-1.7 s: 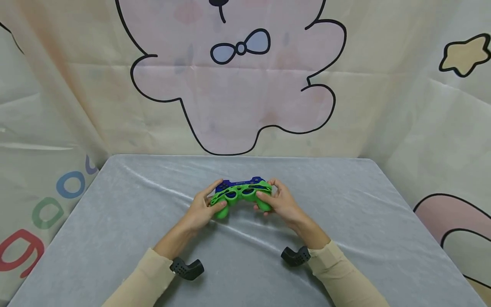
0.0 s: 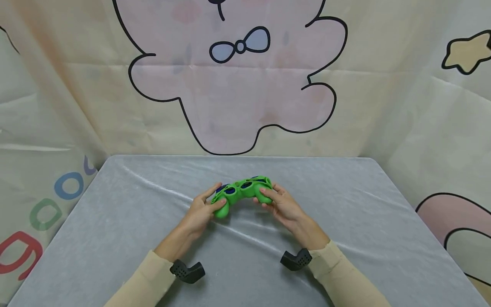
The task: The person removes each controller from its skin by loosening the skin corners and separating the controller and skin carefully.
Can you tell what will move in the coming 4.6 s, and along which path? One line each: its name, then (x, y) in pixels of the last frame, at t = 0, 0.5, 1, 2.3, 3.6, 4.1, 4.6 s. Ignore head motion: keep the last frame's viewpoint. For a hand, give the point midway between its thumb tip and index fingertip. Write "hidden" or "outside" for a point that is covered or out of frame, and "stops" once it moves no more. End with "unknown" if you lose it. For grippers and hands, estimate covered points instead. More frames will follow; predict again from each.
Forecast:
right hand: (264, 187) (263, 190) (267, 189) (265, 194) (262, 195) (261, 203) (259, 200)

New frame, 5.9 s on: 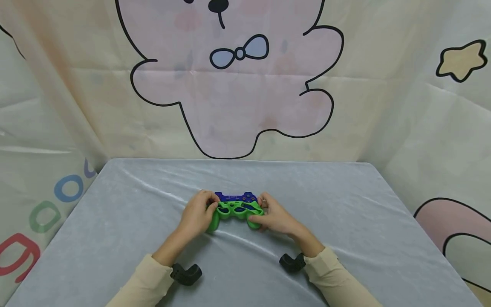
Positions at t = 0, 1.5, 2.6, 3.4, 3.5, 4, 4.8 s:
green silicone controller skin: (235, 210) (237, 214) (239, 196) (238, 199) stops
left hand: (221, 206) (234, 210) (217, 199) (217, 205) stops
right hand: (257, 215) (255, 216) (261, 199) (261, 199) (261, 199) (261, 199) (258, 202)

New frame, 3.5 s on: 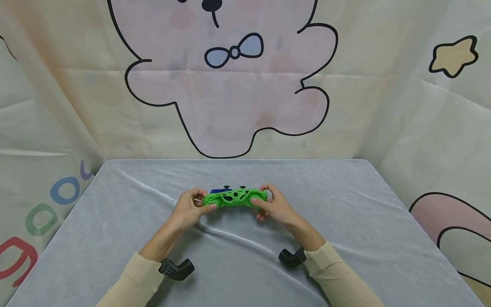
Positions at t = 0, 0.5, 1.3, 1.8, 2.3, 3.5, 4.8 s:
left hand: (215, 204) (213, 205) (211, 204) (218, 200) (214, 192) (218, 198) (217, 199)

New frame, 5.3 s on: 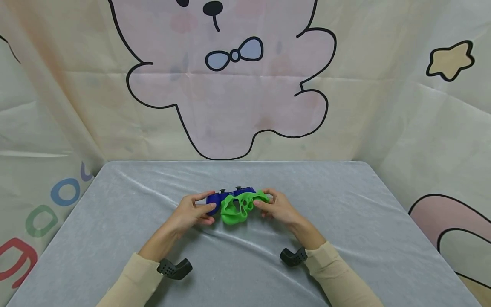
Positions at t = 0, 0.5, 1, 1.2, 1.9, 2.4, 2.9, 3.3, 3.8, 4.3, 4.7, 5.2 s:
green silicone controller skin: (242, 206) (242, 206) (241, 205) (242, 206) (242, 206) (242, 209) (243, 211) (246, 208) (249, 205) (250, 204) (251, 199) (241, 197)
left hand: (217, 200) (216, 200) (217, 200) (217, 199) (216, 199) (217, 199) (215, 197) (213, 198) (214, 203) (213, 197) (239, 202) (225, 197)
right hand: (259, 201) (258, 203) (259, 203) (260, 203) (258, 200) (261, 205) (258, 206) (259, 202) (259, 199) (258, 197) (260, 191) (264, 192)

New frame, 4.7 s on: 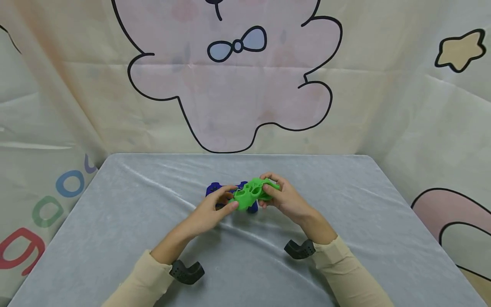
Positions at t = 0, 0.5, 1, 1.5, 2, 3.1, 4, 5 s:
green silicone controller skin: (254, 193) (244, 191) (244, 194) (243, 195) (244, 202) (239, 183) (241, 195) (257, 183)
left hand: (241, 196) (228, 190) (222, 189) (223, 198) (231, 191) (215, 183) (227, 194) (236, 184)
right hand: (262, 185) (267, 186) (273, 190) (262, 189) (259, 187) (269, 177) (262, 178) (280, 173)

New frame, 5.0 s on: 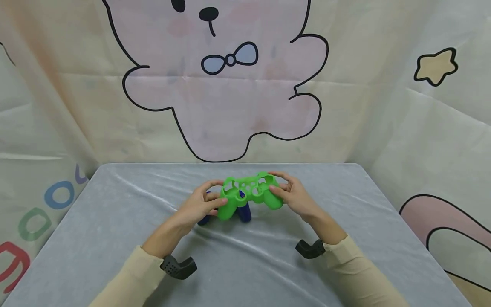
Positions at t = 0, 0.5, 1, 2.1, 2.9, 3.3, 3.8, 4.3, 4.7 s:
green silicone controller skin: (250, 190) (268, 183) (283, 185) (301, 216) stops
left hand: (229, 192) (249, 182) (266, 185) (285, 219) (283, 219) (275, 211) (249, 191) (214, 183) (207, 184)
right hand: (272, 181) (297, 182) (308, 185) (325, 215) (325, 211) (315, 196) (284, 190) (260, 187) (250, 192)

